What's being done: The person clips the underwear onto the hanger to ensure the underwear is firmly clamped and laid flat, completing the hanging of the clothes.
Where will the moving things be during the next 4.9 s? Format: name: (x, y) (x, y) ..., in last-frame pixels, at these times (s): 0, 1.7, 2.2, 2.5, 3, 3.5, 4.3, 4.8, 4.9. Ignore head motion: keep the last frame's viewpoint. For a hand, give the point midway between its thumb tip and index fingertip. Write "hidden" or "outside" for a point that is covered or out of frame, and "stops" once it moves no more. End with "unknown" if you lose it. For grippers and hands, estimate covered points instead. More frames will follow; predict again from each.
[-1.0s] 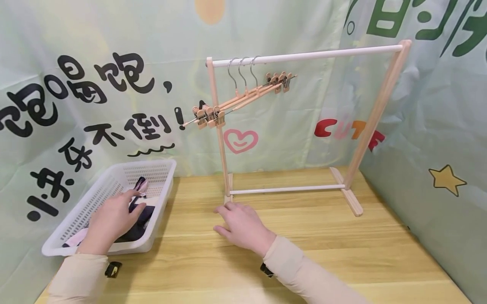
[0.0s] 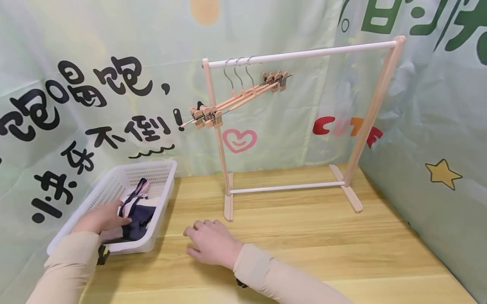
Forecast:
pink underwear with navy trim: (129, 204) hidden (122, 205) (124, 200) (135, 192) (141, 183) (180, 178) (213, 188) (221, 191)
right hand: (189, 246) (194, 255) (197, 252) (197, 248) (198, 241) (198, 233) (214, 217) (230, 216) (232, 218)

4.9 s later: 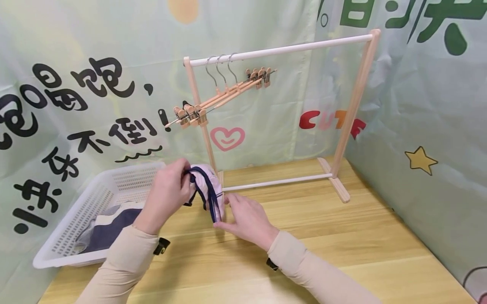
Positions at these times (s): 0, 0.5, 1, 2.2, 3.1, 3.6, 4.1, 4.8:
pink underwear with navy trim: (208, 189) (223, 208) (224, 214) (222, 217) (230, 221) (231, 224) (232, 224) (229, 229)
left hand: (189, 174) (208, 196) (212, 220) (199, 237) (191, 221) (189, 212) (188, 206) (194, 207)
right hand: (222, 216) (241, 223) (242, 232) (260, 227) (279, 214) (277, 212) (279, 209) (267, 232)

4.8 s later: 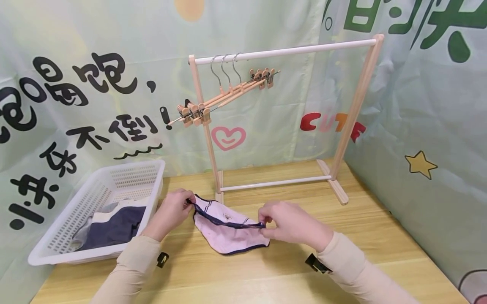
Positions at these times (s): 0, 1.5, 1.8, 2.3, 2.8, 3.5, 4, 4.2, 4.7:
pink underwear with navy trim: (230, 229) (230, 240) (234, 244) (248, 238) (250, 248) (254, 242) (260, 241) (261, 240) (261, 232)
left hand: (195, 206) (227, 238) (235, 239) (249, 236) (250, 235) (218, 252) (217, 255) (216, 253) (213, 233)
right hand: (268, 232) (250, 265) (249, 278) (250, 284) (275, 228) (281, 210) (295, 212) (298, 213) (302, 209)

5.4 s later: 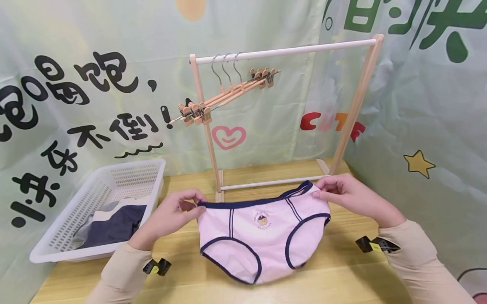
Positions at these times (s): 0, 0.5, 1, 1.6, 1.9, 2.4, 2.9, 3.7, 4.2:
pink underwear with navy trim: (264, 234) (268, 243) (271, 246) (272, 251) stops
left hand: (210, 210) (235, 229) (244, 249) (243, 253) (243, 252) (235, 213) (203, 160) (198, 121) (209, 112)
right hand: (318, 199) (299, 215) (304, 240) (307, 247) (303, 242) (294, 208) (287, 168) (293, 137) (298, 135)

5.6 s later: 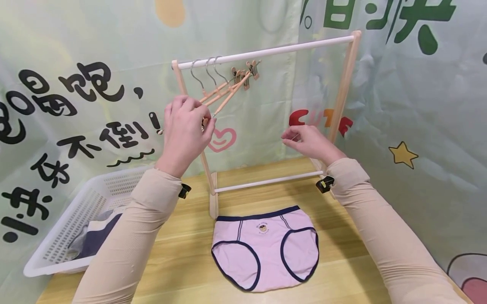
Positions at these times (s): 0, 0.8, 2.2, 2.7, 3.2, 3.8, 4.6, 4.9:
wooden clip hanger: (231, 94) (235, 93) (249, 84) (249, 82) (247, 90) (252, 116) (253, 157) (254, 171)
left hand: (214, 120) (227, 114) (235, 106) (233, 106) (229, 114) (232, 135) (233, 171) (234, 183)
right hand: (288, 140) (289, 141) (290, 142) (292, 143) (292, 143) (293, 145) (300, 146) (297, 156)

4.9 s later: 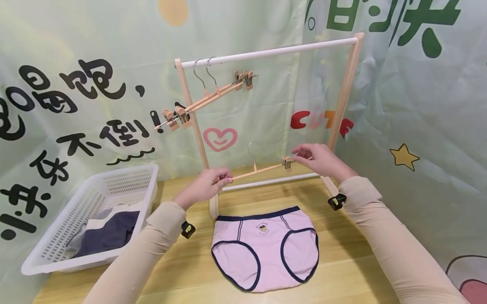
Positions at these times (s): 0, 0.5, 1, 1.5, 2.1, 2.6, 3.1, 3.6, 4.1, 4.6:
wooden clip hanger: (256, 171) (258, 186) (260, 196) (261, 200) (260, 203) (259, 205) (259, 205) (254, 204) stops
left hand: (235, 183) (238, 196) (236, 203) (232, 204) (231, 205) (218, 215) (223, 223) stops
right hand: (298, 156) (296, 177) (297, 188) (298, 192) (296, 195) (276, 190) (233, 204) (226, 206) stops

